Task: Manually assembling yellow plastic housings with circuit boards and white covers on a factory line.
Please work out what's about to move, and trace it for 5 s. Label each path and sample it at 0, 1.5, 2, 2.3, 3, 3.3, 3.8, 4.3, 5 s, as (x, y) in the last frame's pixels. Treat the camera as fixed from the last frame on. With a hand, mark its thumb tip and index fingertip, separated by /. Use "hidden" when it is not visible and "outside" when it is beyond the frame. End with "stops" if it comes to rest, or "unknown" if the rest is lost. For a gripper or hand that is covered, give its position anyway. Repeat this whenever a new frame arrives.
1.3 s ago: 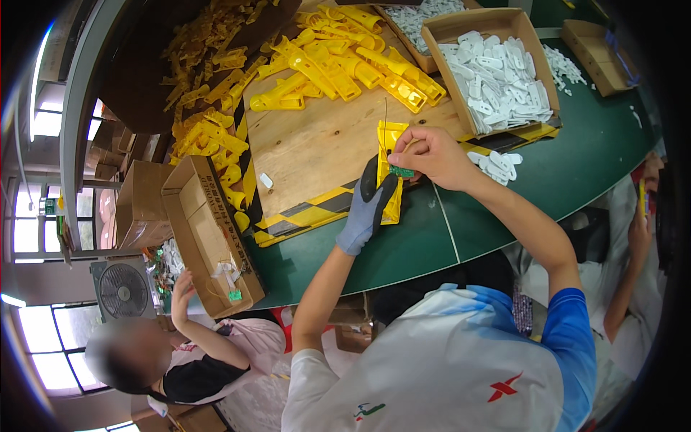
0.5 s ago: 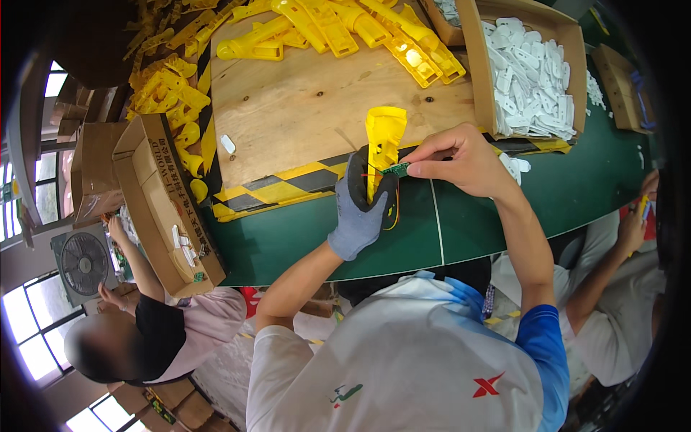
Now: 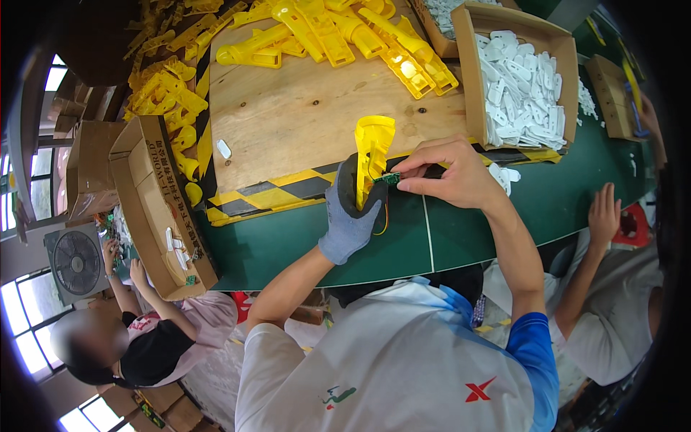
yellow plastic housing: (371, 160) (381, 178) (380, 185) (380, 184) (378, 183) (386, 185) (392, 184) (383, 182) (382, 167)
green circuit board with wires: (390, 178) (384, 163) (378, 166) (380, 166) (378, 165) (384, 165) (393, 169) (382, 168) (388, 169)
white oval plastic cover: hidden hidden hidden hidden (491, 173) (482, 166) (416, 180) (399, 181) (410, 169)
left hand: (382, 186)/(364, 157) (370, 169)/(383, 162) (366, 172)/(378, 171) (367, 169)/(378, 169) (373, 171)/(360, 138) (380, 173)/(375, 143) (385, 179)/(383, 153) (374, 178)/(373, 153) (383, 182)/(381, 152)
right hand: (408, 182)/(403, 171) (398, 166)/(396, 160) (390, 168)/(394, 165) (390, 170)/(395, 169) (488, 173)/(491, 159) (483, 171)/(487, 160) (417, 168)/(421, 160) (395, 182)/(396, 155) (404, 185)/(413, 154)

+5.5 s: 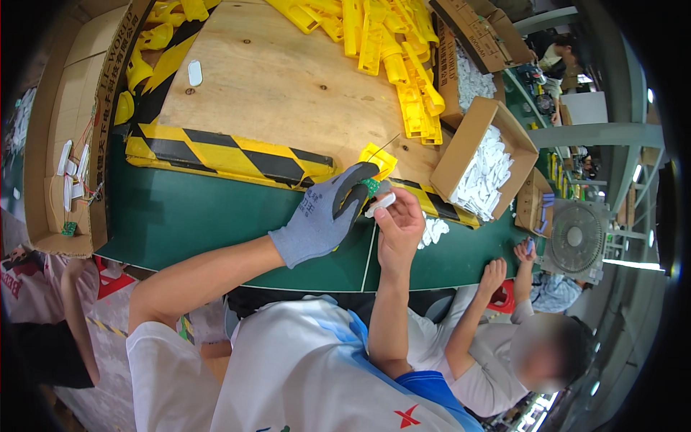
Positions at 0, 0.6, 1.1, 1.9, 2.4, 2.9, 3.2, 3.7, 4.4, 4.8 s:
yellow plastic housing: (369, 178) (353, 197) (354, 199) (348, 193) (350, 186) (355, 194) (351, 195) (354, 217) (360, 204) (358, 203)
green circuit board with wires: (370, 187) (362, 175) (363, 182) (356, 176) (355, 167) (363, 178) (356, 177) (365, 200) (366, 194) (364, 200)
white oval plastic cover: (381, 204) (373, 204) (374, 207) (375, 213) (380, 199) (381, 194) (382, 198) (380, 222) (375, 212) (371, 207)
left hand: (361, 196)/(372, 168) (369, 191)/(372, 166) (368, 214)/(371, 169) (362, 206)/(364, 160) (367, 201)/(362, 151) (372, 210)/(370, 162) (369, 211)/(363, 159) (374, 232)/(377, 192) (367, 202)/(372, 183) (360, 209)/(363, 189)
right hand: (377, 209)/(393, 191) (373, 210)/(377, 200) (381, 222)/(387, 212) outside (390, 210)/(394, 194) (383, 208)/(384, 199) (392, 210)/(402, 195) (372, 236)/(380, 203) (377, 211)/(383, 191) (364, 219)/(377, 191)

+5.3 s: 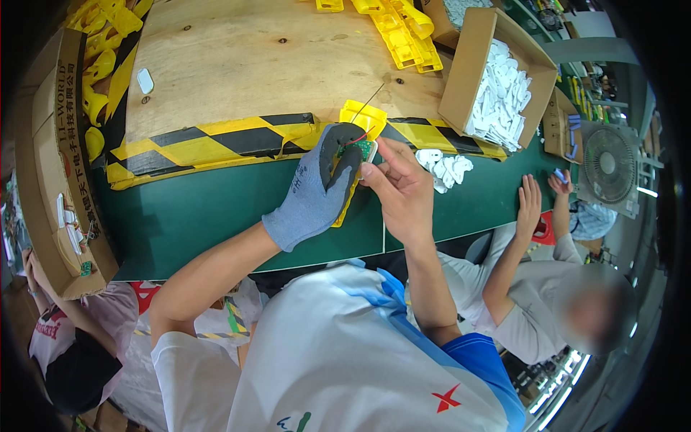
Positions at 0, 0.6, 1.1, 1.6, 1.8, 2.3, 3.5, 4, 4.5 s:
yellow plastic housing: (355, 158) (359, 155) (373, 161) (371, 154) (359, 152) (352, 164) (347, 154) (339, 148) (338, 161)
white oval plastic cover: (371, 153) (371, 158) (364, 155) (365, 149) (370, 150) (390, 154) (367, 157) (362, 152) (364, 149)
left hand: (355, 158)/(357, 138) (357, 165)/(358, 144) (348, 155)/(350, 135) (349, 153)/(346, 131) (351, 155)/(350, 131) (345, 148)/(347, 130) (346, 158)/(347, 134) stops
right hand: (365, 169)/(372, 134) (362, 176)/(374, 138) (360, 174)/(371, 135) (366, 169)/(371, 142) (373, 165)/(375, 141) (385, 162)/(377, 151) (367, 167)/(368, 156) (362, 170)/(361, 157) (359, 168)/(362, 132)

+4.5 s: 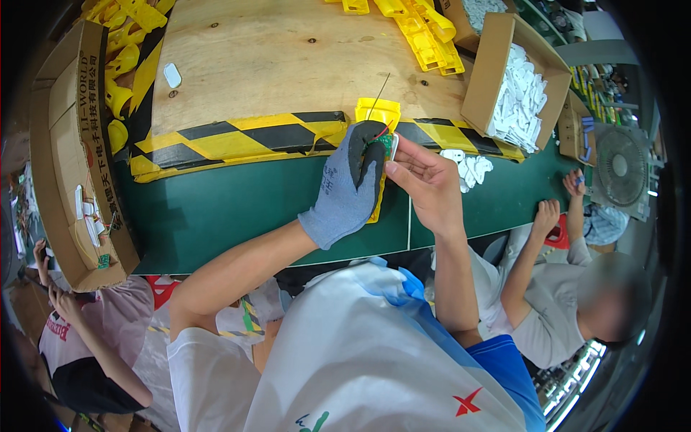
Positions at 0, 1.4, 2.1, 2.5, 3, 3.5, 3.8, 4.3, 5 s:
yellow plastic housing: (377, 157) (393, 165) (455, 170) (541, 183) (549, 189) (575, 261) stops
green circuit board with wires: (385, 145) (386, 153) (383, 145) (519, 174) (542, 168) hidden hidden hidden hidden
long shallow cardboard box: (78, 160) (78, 160) (78, 160) (78, 160) (69, 166) (239, 141) (384, 216) (377, 126) (86, 167)
bunch of wired circuit boards with white pieces: (91, 219) (91, 219) (91, 219) (91, 219) (91, 219) (185, 290) (212, 264) (258, 224) (311, 181)
left hand: (379, 152)/(382, 133) (382, 158)/(383, 141) (368, 167)/(355, 126) (354, 226)/(350, 180) (144, 235)/(120, 235) (215, 360)/(195, 361) (187, 318)/(165, 278) (127, 102)/(138, 76) (153, 274)/(125, 314)
right hand: (389, 166)/(391, 132) (390, 174)/(396, 140) (393, 188)/(423, 133) (507, 190)/(522, 179) (536, 168)/(548, 163) (457, 148)/(546, 90) (491, 197)/(524, 148) (549, 184)/(532, 162) outside

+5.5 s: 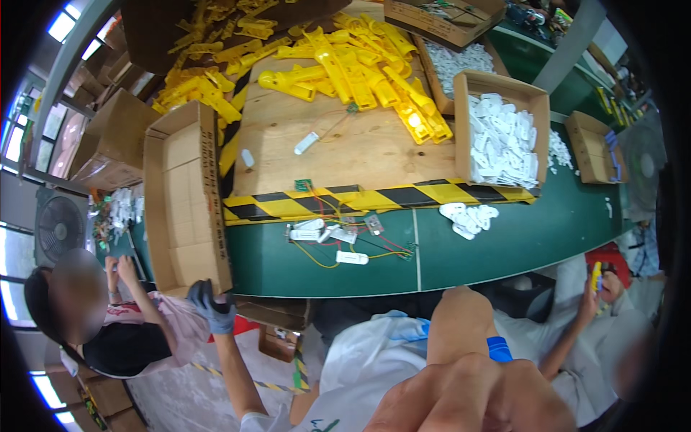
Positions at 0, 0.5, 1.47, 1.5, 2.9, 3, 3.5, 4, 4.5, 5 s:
green circuit board wired to a white piece: (326, 129) (326, 129) (413, 100) (413, 97) (460, 153) (446, 160) (424, 156) (408, 124) (424, 95) (424, 88)
yellow plastic housing: (289, 77) (289, 77) (302, 68) (295, 65) (382, 123) (371, 124) (365, 67) (270, 67) (287, 67) (347, 89)
left hand: (232, 293)/(212, 284) (294, 150)/(285, 128) (290, 83)/(280, 69) (285, 84)/(273, 71) (331, 78)/(355, 96) (325, 78)/(350, 90) (313, 72)/(344, 59) (288, 60)/(297, 50) (308, 66)/(310, 58) (358, 89)/(370, 86)

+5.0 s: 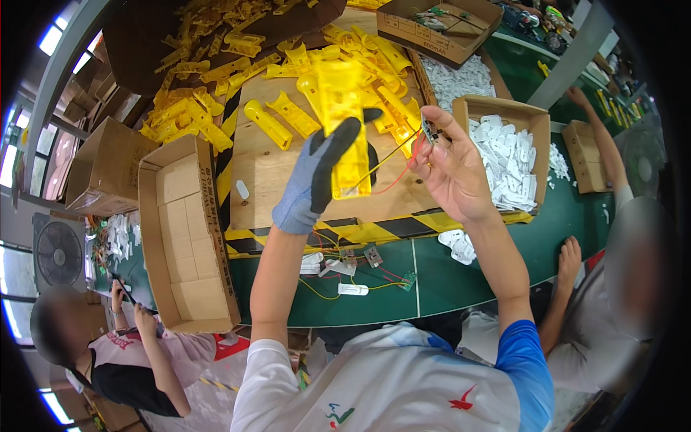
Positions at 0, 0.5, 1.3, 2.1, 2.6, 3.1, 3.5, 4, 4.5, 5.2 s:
green circuit board wired to a white piece: (428, 132) (410, 159) (394, 173) (408, 204) (409, 172) (409, 143) (410, 145) (413, 144) (401, 145) (395, 141)
yellow plastic housing: (344, 130) (389, 135) (366, 136) (393, 237) (392, 195) (391, 157) (396, 160) (398, 161) (394, 164) (392, 161)
left hand: (356, 129)/(368, 121) (399, 165)/(393, 132) (384, 183)/(370, 146) (388, 215)/(387, 185) (391, 208)/(389, 157) (372, 130)/(402, 150) (381, 140)/(404, 158) (385, 143)/(399, 143) (391, 148)/(399, 146) (384, 145)/(395, 144)
right hand: (440, 149)/(424, 111) (415, 143)/(404, 156) (409, 179)/(411, 172) (415, 210)/(420, 195) (415, 194)/(415, 181) (426, 148)/(422, 141) (425, 146)/(421, 144) (427, 146)/(427, 145) (415, 145)/(413, 134) (410, 158)/(403, 129)

